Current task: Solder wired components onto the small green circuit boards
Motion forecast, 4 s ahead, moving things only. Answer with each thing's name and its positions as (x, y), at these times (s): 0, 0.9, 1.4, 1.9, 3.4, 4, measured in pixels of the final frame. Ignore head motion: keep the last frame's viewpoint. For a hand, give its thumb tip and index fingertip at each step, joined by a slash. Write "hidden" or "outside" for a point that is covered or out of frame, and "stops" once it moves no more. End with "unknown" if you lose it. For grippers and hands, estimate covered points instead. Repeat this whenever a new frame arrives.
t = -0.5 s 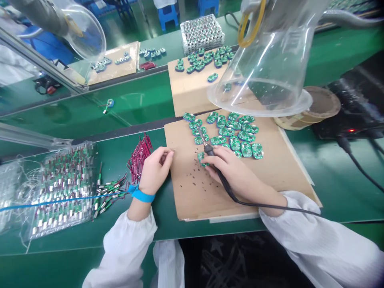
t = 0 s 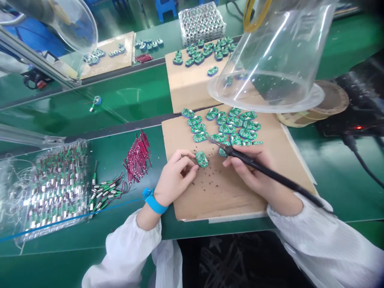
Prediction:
black soldering iron: (243, 158) (243, 165) (243, 165) (242, 165) (208, 165) (221, 158)
small green circuit board: (202, 159) (201, 158) (202, 159) (202, 159) (191, 165) (195, 164)
short red wire: (193, 162) (195, 164) (195, 165) (195, 164) (188, 153) (189, 150)
left hand: (195, 167)/(194, 171) (195, 167)/(194, 172) (195, 166)/(193, 172) (195, 167)/(193, 172) (96, 169)/(95, 171) (187, 161)/(188, 157)
right hand: (232, 162)/(235, 148) (231, 165)/(232, 163) (230, 164)/(233, 163) (230, 164)/(231, 162) (207, 170)/(195, 167) (210, 161)/(204, 158)

